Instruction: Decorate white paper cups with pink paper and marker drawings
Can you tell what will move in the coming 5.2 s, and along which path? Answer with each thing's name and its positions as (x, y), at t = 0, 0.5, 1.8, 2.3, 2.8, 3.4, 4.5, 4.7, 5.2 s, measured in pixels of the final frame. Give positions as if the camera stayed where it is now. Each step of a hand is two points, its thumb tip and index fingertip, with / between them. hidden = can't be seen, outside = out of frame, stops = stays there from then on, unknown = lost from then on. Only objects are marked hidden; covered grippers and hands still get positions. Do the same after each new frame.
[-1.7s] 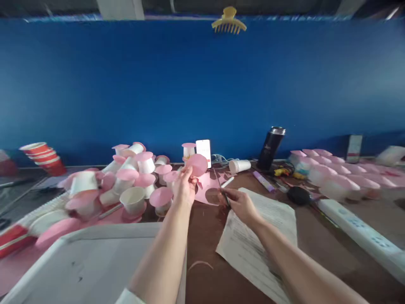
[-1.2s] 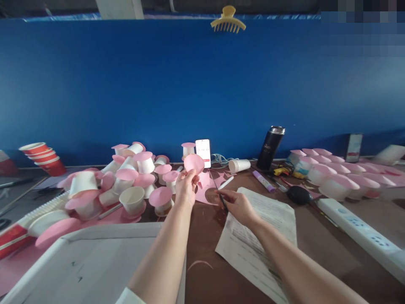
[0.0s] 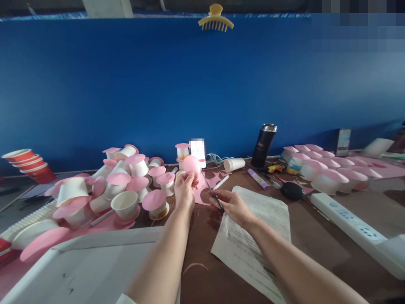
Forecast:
pink paper circle: (192, 165) (204, 168) (205, 171) (203, 171) (187, 166) (193, 166) (203, 171) (214, 177) (220, 182)
black-handled scissors: (215, 197) (216, 193) (215, 192) (214, 194) (222, 187) (224, 190) (226, 200) stops
left hand: (196, 170)/(191, 175) (206, 175)/(200, 178) (206, 174)/(200, 178) (205, 174)/(199, 179) (190, 169)/(185, 175) (195, 170)/(191, 176) (203, 174)/(200, 180) (212, 181)/(209, 184) (209, 191)/(217, 173)
right hand: (210, 198)/(206, 195) (212, 195)/(208, 192) (211, 195)/(207, 192) (211, 198)/(207, 193) (225, 195)/(226, 189) (228, 199)/(229, 187) (229, 186)/(227, 183) (223, 180)/(221, 187) (223, 185)/(228, 191)

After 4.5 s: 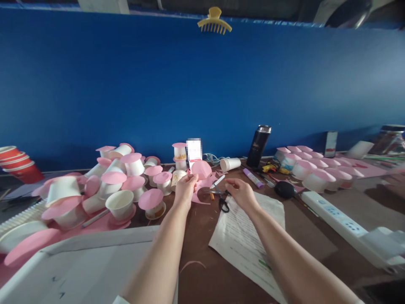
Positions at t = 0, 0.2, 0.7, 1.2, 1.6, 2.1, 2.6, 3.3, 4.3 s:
pink paper circle: (201, 170) (211, 175) (217, 181) (217, 184) (213, 189) (208, 167) (204, 213) (205, 217) (205, 217)
purple and white glue stick: (252, 177) (252, 177) (252, 177) (252, 177) (250, 176) (246, 164) (227, 173) (208, 186) (218, 187)
left hand: (201, 173)/(197, 179) (210, 180)/(206, 183) (207, 189)/(214, 172) (208, 186)/(211, 187) (207, 190)/(213, 190) (204, 167)/(206, 168) (193, 217)/(199, 215) (197, 187)/(197, 182) (212, 193)/(208, 194)
right hand: (226, 185)/(224, 183) (221, 179)/(218, 185) (220, 183)/(225, 190) (229, 179)/(228, 176) (252, 183)/(253, 180) (248, 175)/(249, 168) (226, 179)/(224, 180) (212, 198)/(207, 192) (216, 182)/(220, 194)

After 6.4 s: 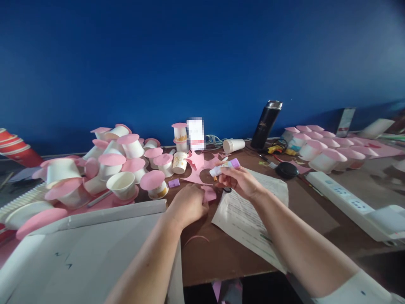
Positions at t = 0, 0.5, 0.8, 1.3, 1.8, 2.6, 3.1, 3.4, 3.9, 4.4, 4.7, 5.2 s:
purple and white glue stick: (225, 167) (222, 177) (224, 171) (217, 180) (213, 184) (208, 194) (214, 183) (211, 186) (239, 160) (234, 163) (230, 163) (226, 165)
left hand: (202, 201)/(208, 201) (212, 204)/(207, 204) (210, 204)/(207, 202) (202, 185)/(200, 192) (198, 187)/(201, 192) (199, 187)/(202, 194) (200, 186)/(202, 192) (200, 187)/(203, 191) (200, 186)/(202, 192) (175, 181)/(177, 174) (175, 181)/(176, 176) (179, 180)/(176, 175)
right hand: (221, 168)/(215, 166) (220, 179)/(211, 176) (223, 172)/(214, 169) (212, 184)/(205, 179) (204, 191)/(203, 188) (201, 203)/(206, 203) (206, 189)/(210, 190) (204, 192)/(211, 195) (243, 157)/(240, 159) (235, 157)/(235, 165) (230, 157)/(230, 165) (224, 159)/(226, 168)

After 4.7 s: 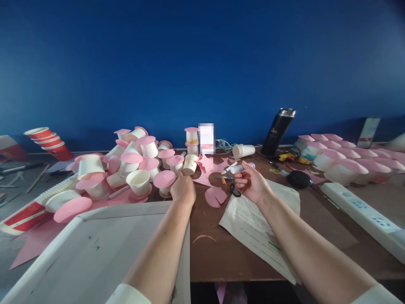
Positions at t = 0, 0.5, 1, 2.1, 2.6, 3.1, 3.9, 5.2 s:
pink paper circle: (216, 197) (216, 197) (216, 197) (214, 193) (217, 170) (219, 172) (219, 172) (220, 175)
purple and white glue stick: (240, 168) (236, 169) (225, 176) (216, 170) stops
left hand: (185, 182)/(186, 177) (189, 181)/(186, 176) (203, 184)/(201, 184) (205, 184)/(204, 185) (212, 173)/(211, 178) (217, 176)/(213, 180) (219, 178)/(215, 181) (223, 185)/(218, 184)
right hand: (240, 162)/(240, 170) (234, 164)/(236, 173) (220, 175)/(222, 179) (219, 192)/(222, 184) (223, 173)/(223, 175) (220, 174)/(226, 183) (219, 176)/(228, 184) (222, 174)/(223, 176)

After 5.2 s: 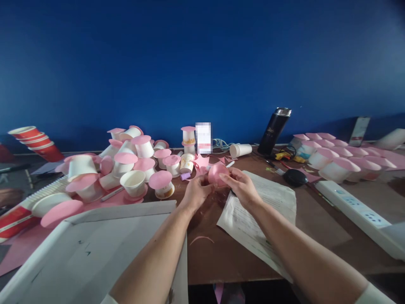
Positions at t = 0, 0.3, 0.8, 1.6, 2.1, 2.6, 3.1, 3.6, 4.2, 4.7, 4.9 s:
pink paper circle: (218, 175) (218, 178) (218, 177) (218, 175) (219, 180) (215, 174) (220, 177) (218, 184) (212, 198) (225, 198) (225, 198)
purple and white glue stick: (214, 170) (214, 170) (214, 170) (214, 170) (214, 170) (214, 170) (214, 170) (214, 170) (214, 170) (222, 168) (233, 165)
left hand: (221, 185)/(216, 184) (219, 187)/(214, 185) (223, 186)/(215, 181) (224, 184)/(212, 178) (224, 184)/(213, 178) (204, 179)/(207, 168) (198, 170)/(198, 165) (213, 177)/(209, 182) (209, 192)/(204, 193) (201, 182)/(201, 182) (192, 167)/(192, 167)
right hand: (220, 174)/(220, 176) (221, 177)/(220, 176) (218, 180)/(217, 179) (216, 177)/(216, 178) (214, 182)/(213, 179) (230, 161)/(221, 171) (222, 176)/(219, 168) (218, 181)/(213, 170) (226, 170)/(223, 168) (222, 170)/(221, 165) (235, 163)/(234, 162)

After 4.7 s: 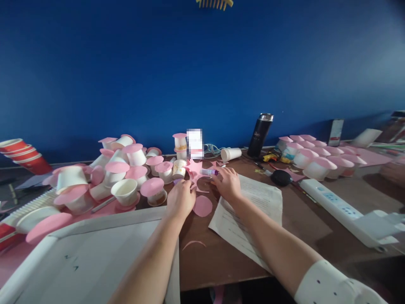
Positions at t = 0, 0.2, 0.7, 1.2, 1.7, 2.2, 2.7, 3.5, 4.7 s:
purple and white glue stick: (210, 172) (219, 168) (225, 169) (232, 175) (214, 228) (217, 174) (221, 171) (207, 178) (206, 178)
white paper cup with yellow band: (179, 170) (179, 170) (181, 163) (187, 154) (178, 166) (188, 182) (195, 200) (197, 200) (198, 200)
left hand: (193, 187)/(193, 187) (183, 173)/(183, 172) (187, 171)/(181, 162) (186, 163)/(177, 147) (181, 170)/(171, 159) (191, 177)/(185, 169) (202, 209)/(197, 179) (203, 209)/(200, 198) (206, 211)/(201, 195)
right hand: (213, 174)/(212, 170) (224, 166)/(223, 165) (224, 167)/(224, 168) (226, 166)/(222, 171) (201, 213)/(204, 218) (224, 165)/(224, 173) (227, 165)/(222, 165) (208, 181)/(209, 179) (210, 180)/(211, 172)

